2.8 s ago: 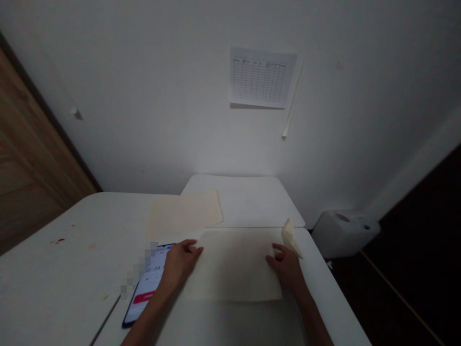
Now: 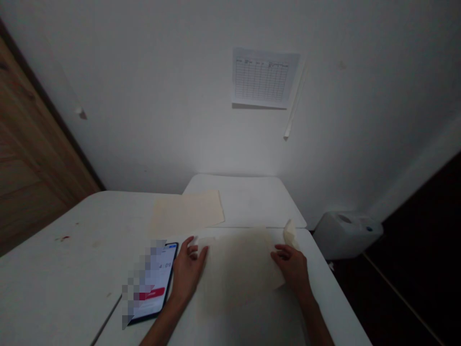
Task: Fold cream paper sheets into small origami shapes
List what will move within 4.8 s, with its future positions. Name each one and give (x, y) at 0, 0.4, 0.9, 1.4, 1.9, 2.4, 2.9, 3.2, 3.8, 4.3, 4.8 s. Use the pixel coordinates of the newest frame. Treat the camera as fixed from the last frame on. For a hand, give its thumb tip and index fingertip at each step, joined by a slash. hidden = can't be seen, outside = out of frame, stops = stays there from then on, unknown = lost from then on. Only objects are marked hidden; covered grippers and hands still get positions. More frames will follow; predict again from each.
cream paper sheet: (239, 268) (234, 265) (234, 266) (243, 264) (243, 273) (246, 275) (250, 286) (247, 273) (234, 259) (238, 255) (239, 257)
left hand: (206, 247)/(197, 239) (209, 248)/(207, 253) (212, 248)/(212, 253) (212, 247)/(211, 250) (219, 252)/(218, 256) (215, 261)/(220, 245) (233, 285)/(247, 279) (230, 277)/(235, 266) (228, 259)/(226, 258) (230, 259)/(231, 259) (231, 260)/(230, 260)
right hand: (273, 252)/(275, 248) (273, 244)/(265, 246) (267, 246)/(267, 237) unknown

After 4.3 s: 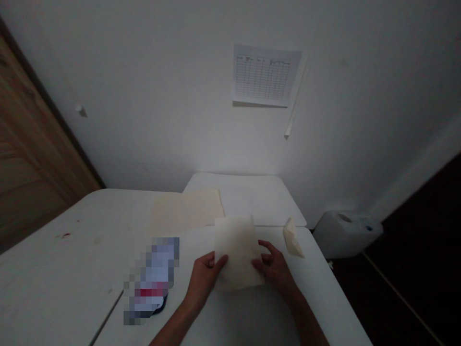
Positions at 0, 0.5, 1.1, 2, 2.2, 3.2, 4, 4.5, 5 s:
cream paper sheet: (238, 253) (239, 255) (237, 252) (230, 266) (231, 285) (235, 266) (236, 272) (235, 268) (233, 265)
left hand: (230, 256)/(231, 257) (231, 258)/(230, 258) (225, 254)/(225, 258) (202, 241)/(199, 239) (211, 245)/(209, 242) (212, 247)/(204, 237) (211, 245)/(211, 247) (215, 248)/(210, 241) (210, 246)/(205, 241)
right hand: (253, 259)/(256, 243) (252, 262)/(256, 244) (251, 264)/(253, 245) (255, 275)/(252, 255) (256, 287)/(249, 265) (265, 249)/(264, 247) (263, 248)/(262, 245) (262, 247)/(268, 250) (263, 244)/(263, 255)

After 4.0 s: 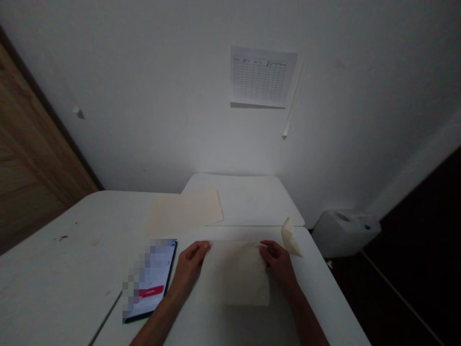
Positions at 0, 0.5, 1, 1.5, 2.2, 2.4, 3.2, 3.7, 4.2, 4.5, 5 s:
cream paper sheet: (234, 272) (233, 269) (231, 266) (233, 271) (238, 260) (238, 261) (242, 281) (238, 278) (237, 270) (234, 265) (231, 260)
left hand: (209, 245)/(210, 248) (213, 249)/(208, 242) (208, 247)/(203, 242) (213, 250)/(207, 244) (221, 255)/(217, 246) (221, 254)/(218, 247) (224, 255)/(223, 256) (219, 251)/(213, 266) (214, 249)/(209, 260) (209, 247)/(206, 259) (208, 246)/(203, 256)
right hand: (261, 248)/(260, 246) (260, 247)/(266, 250) (261, 244)/(261, 255) (258, 248)/(263, 262) (265, 243)/(267, 255) (265, 243)/(269, 250) (245, 270)/(249, 247) (245, 278)/(250, 248) (248, 274)/(250, 251) (252, 275)/(253, 252) (251, 266)/(255, 255)

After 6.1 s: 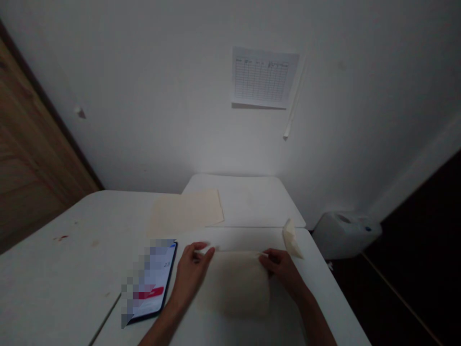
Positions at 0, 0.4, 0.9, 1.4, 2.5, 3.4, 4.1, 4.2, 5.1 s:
cream paper sheet: (234, 282) (234, 275) (244, 261) (241, 275) (249, 295) (249, 298) stops
left hand: (215, 248)/(208, 248) (213, 250)/(208, 244) (217, 251)/(212, 244) (223, 260)/(220, 246) (231, 261)/(229, 267) (229, 259)/(227, 263) (228, 259)/(226, 264) (228, 259)/(226, 264) (225, 257)/(224, 263)
right hand: (261, 257)/(259, 262) (262, 251)/(264, 263) (272, 242)/(270, 251) (268, 247)/(263, 243) (249, 262)/(251, 253) (249, 264)/(253, 252) (248, 265)/(252, 252) (248, 264)/(252, 252) (257, 253)/(257, 260)

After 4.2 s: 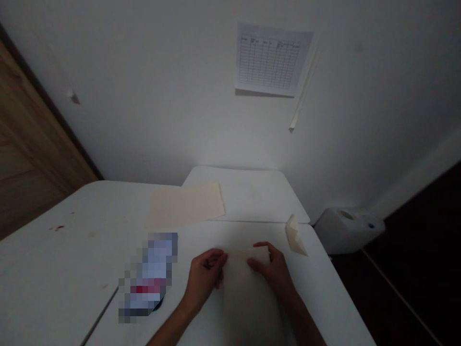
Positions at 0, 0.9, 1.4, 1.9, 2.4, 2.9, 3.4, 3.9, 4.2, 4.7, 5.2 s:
cream paper sheet: (250, 295) (247, 294) (244, 294) (245, 294) (241, 294) (240, 298) (239, 297) (239, 296) (240, 296) (239, 296) (239, 286)
left hand: (229, 254)/(227, 259) (226, 252)/(224, 258) (225, 252)/(223, 257) (226, 252)/(225, 258) (224, 251)/(223, 255) (222, 255)/(223, 259) (220, 255)/(224, 251) (219, 262)/(224, 256) (217, 267)/(225, 256) (217, 266)/(225, 256) (217, 256)/(225, 247)
right hand: (249, 260)/(254, 247) (259, 249)/(258, 256) (262, 247)/(260, 252) (261, 248)/(259, 252) (259, 251)/(257, 253) (261, 255)/(258, 248) (262, 262)/(249, 257) (258, 259)/(252, 257) (258, 268)/(254, 256) (261, 296)/(254, 256) (259, 281)/(252, 252)

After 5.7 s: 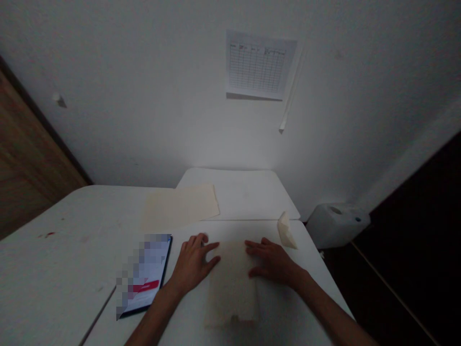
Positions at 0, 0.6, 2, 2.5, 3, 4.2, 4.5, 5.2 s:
left hand: (217, 257)/(220, 244) (217, 257)/(220, 244) (218, 257)/(220, 244) (220, 271)/(228, 259) (239, 332)/(250, 317) unknown
right hand: (251, 277)/(245, 252) (252, 287)/(248, 269) (263, 328)/(246, 257) stops

